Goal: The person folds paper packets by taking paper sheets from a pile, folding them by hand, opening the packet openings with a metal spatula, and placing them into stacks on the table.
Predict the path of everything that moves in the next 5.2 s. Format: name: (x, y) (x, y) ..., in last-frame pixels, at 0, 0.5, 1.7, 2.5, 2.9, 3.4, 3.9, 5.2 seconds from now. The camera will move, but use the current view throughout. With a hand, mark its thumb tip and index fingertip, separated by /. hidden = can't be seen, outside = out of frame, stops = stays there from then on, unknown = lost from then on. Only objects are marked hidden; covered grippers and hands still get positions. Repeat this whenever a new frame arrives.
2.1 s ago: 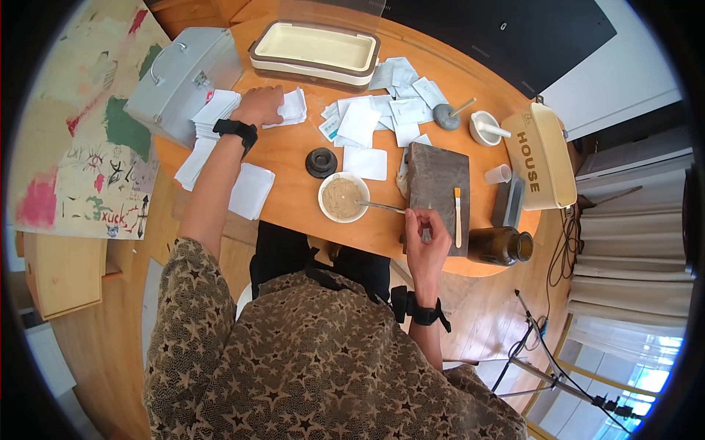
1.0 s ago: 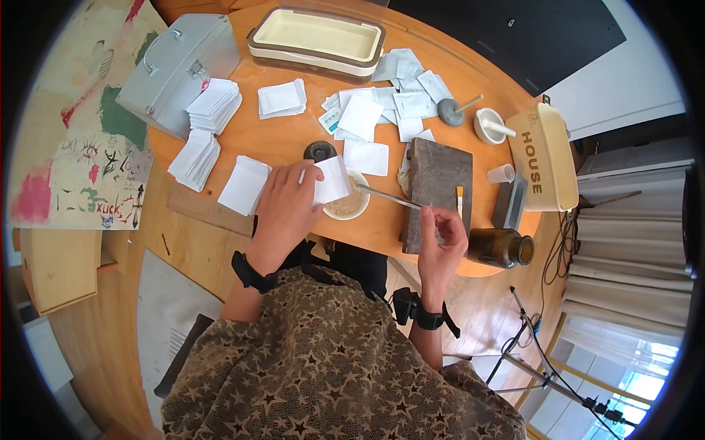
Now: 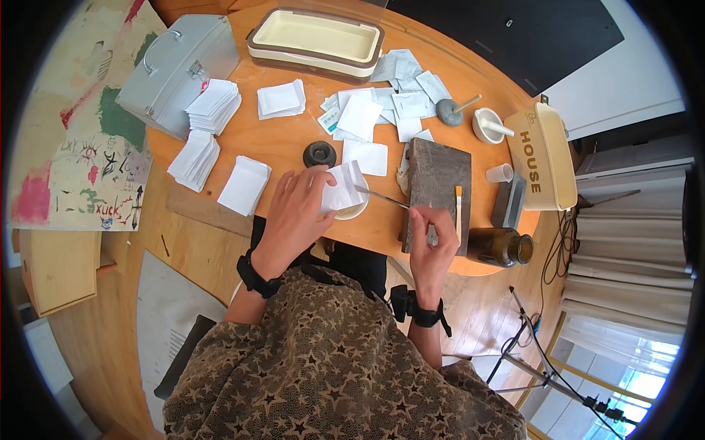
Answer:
metal spatula: (383, 197) (384, 194) (398, 192) (382, 197) (378, 194) (376, 195) (380, 196) (382, 201)
white paper packet: (344, 186) (346, 184) (318, 178) (245, 187) stops
left hand: (328, 212)/(327, 183) (330, 208)/(329, 179) (310, 205)/(303, 172) (246, 217)/(226, 197) (241, 220)/(226, 202) (242, 206)/(225, 186) (261, 169)/(248, 145) (274, 115)/(272, 95)
right hand: (413, 211)/(415, 210) (413, 210)/(415, 209) (431, 208)/(431, 211) (410, 206)/(412, 211) (406, 202)/(409, 206) (403, 202)/(406, 206) (405, 204)/(407, 205) (411, 209)/(413, 213)

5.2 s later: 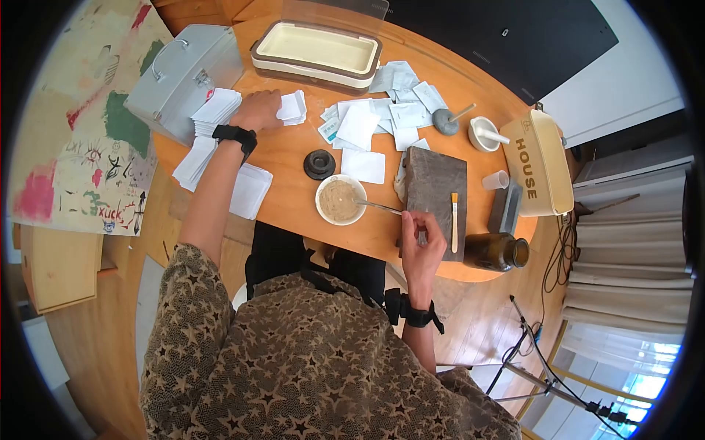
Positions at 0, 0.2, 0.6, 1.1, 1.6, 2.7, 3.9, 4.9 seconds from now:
white paper packet: (289, 108) (289, 107) (299, 109) (331, 185) (340, 188) (270, 173) (248, 185) (247, 186)
left hand: (276, 124)/(275, 105) (275, 124)/(274, 105) (285, 134)/(281, 110) (317, 212)/(316, 182) (326, 215)/(326, 185) (277, 202)/(264, 172) (253, 215)/(236, 192) (265, 145)/(260, 120)
right hand: (406, 214)/(408, 218) (406, 214)/(409, 218) (411, 214)/(413, 218) (425, 210)/(425, 215) (419, 209)/(420, 214) (421, 210)/(423, 215) (391, 223)/(395, 226) (399, 219)/(403, 223)

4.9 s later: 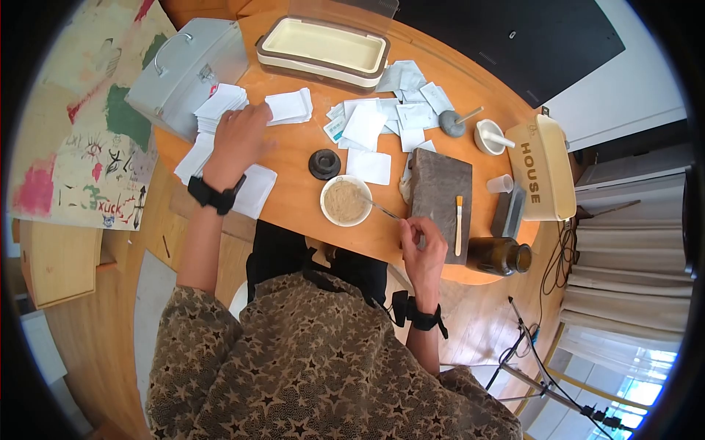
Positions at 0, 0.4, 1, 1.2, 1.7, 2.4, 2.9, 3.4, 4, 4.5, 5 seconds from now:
white paper packet: (289, 107) (294, 105) (300, 103) (312, 130) (336, 184) (346, 190) (266, 176) (254, 186) stops
left hand: (269, 143)/(265, 117) (281, 122)/(281, 101) (285, 123)/(287, 97) (293, 154)/(295, 125) (316, 207)/(322, 176) (328, 213)/(333, 180) (268, 204)/(249, 177) (259, 210)/(237, 189) (247, 216)/(241, 208) (245, 185)/(235, 174) (272, 127)/(272, 106)

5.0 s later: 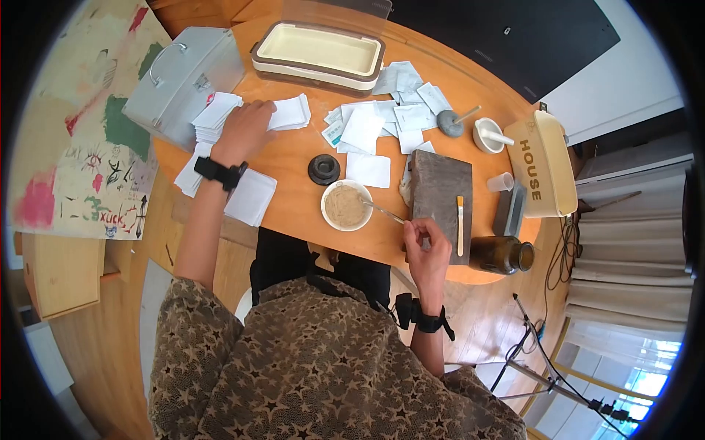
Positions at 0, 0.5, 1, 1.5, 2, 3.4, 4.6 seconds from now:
white paper packet: (289, 112) (293, 112) (298, 105) (333, 188) (344, 203) (248, 196) (255, 194)
left hand: (270, 134)/(269, 113) (280, 132)/(279, 112) (281, 124)/(282, 104) (312, 206)/(317, 180) (321, 221)/(325, 193) (245, 214)/(225, 194) (261, 213)/(242, 191)

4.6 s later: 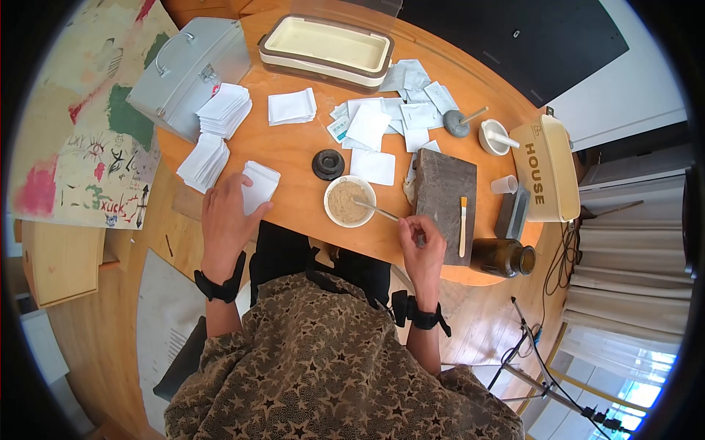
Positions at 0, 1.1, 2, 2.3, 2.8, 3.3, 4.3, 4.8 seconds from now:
metal spatula: (377, 209) (379, 212) (389, 212) (393, 205) (387, 204) (385, 207) (387, 199) (381, 201)
white paper packet: (292, 107) (292, 107) (307, 104) (331, 158) (345, 195) (348, 197) (323, 185) (255, 186)
left hand: (263, 206)/(245, 183) (276, 128)/(275, 106) (292, 126)/(291, 101) (312, 175)/(316, 148) (323, 215)/(331, 186) (326, 219)/(335, 184) (311, 212)/(307, 170) (256, 210)/(238, 191)
right hand: (403, 221)/(407, 225) (407, 223)/(411, 228) (415, 225)/(417, 232) (423, 225)/(424, 232) (417, 223)/(419, 229) (414, 224)/(416, 231) (419, 222)/(421, 225) (412, 220)/(415, 225)

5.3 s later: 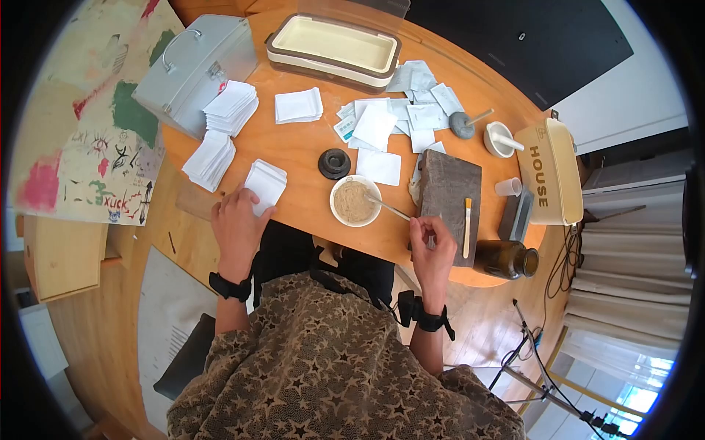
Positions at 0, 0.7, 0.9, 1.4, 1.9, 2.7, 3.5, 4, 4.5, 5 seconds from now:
white paper packet: (298, 106) (298, 106) (298, 106) (298, 106) (305, 105) (315, 107) (347, 189) (352, 194) (359, 195) (359, 182)
left hand: (270, 211)/(251, 203) (265, 209)/(246, 200) (264, 202)/(245, 192) (271, 158)/(261, 141) (295, 119)/(293, 97) (297, 130)/(299, 104) (325, 210)/(333, 171) (330, 214)/(339, 172) (338, 214)/(349, 172) (340, 203)/(347, 164)

